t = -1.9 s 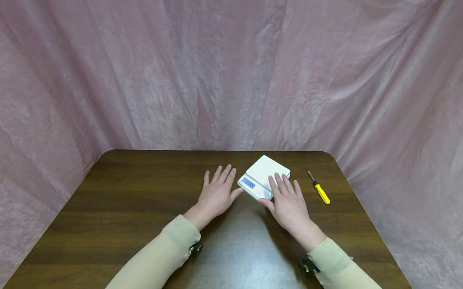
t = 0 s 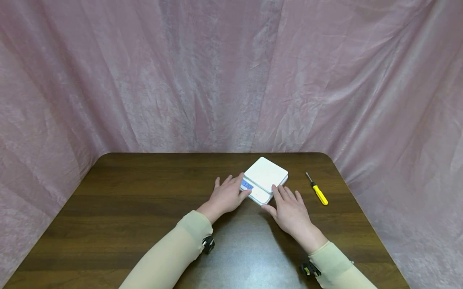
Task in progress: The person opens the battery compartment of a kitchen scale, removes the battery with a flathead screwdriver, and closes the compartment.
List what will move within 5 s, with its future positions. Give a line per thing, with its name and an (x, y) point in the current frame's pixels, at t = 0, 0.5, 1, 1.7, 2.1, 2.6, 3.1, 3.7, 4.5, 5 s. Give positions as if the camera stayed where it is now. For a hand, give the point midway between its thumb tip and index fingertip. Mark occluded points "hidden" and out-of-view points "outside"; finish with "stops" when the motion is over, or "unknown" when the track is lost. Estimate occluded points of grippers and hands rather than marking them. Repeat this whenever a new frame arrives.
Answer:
white digital kitchen scale: (263, 180) (262, 180) (260, 181) (254, 182) (250, 184) (247, 187) (245, 189) stops
right hand: (266, 195) (265, 196) (264, 195) (261, 193) (259, 193) (256, 194) (254, 196) (255, 194) (258, 181) (256, 180)

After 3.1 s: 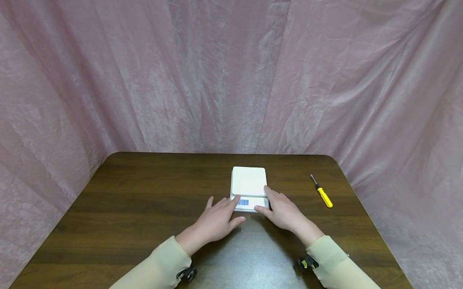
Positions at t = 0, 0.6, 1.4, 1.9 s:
left hand: (240, 206) (236, 204) (234, 180) (235, 178)
right hand: (259, 196) (259, 195) (262, 182) (260, 181)

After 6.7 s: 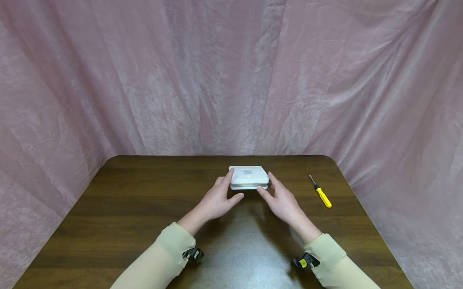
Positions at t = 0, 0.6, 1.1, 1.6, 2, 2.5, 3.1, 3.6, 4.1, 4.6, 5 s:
left hand: (236, 181) (236, 186) (236, 191) (237, 193) (234, 189) (233, 179) (235, 173) (237, 173) (238, 174) (237, 178) (236, 182)
right hand: (262, 179) (260, 185) (261, 190) (259, 192) (259, 196) (256, 201) (252, 206) (252, 208) (254, 209) (257, 207) (259, 205)

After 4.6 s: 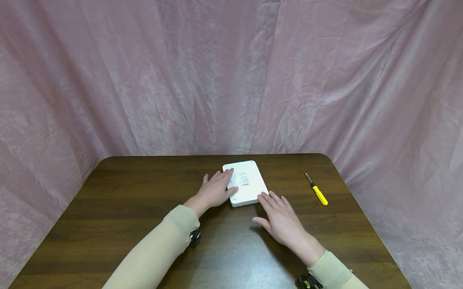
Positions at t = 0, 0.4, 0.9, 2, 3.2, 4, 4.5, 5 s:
small white battery cover: (233, 180) (232, 184) (234, 188) (240, 193) (246, 196) stops
left hand: (233, 178) (233, 181) (232, 186) (234, 198) (240, 212) (233, 204) (233, 204) unknown
right hand: (254, 207) (256, 204) (258, 199) (258, 188) (254, 184) (253, 184) (246, 189) (242, 194)

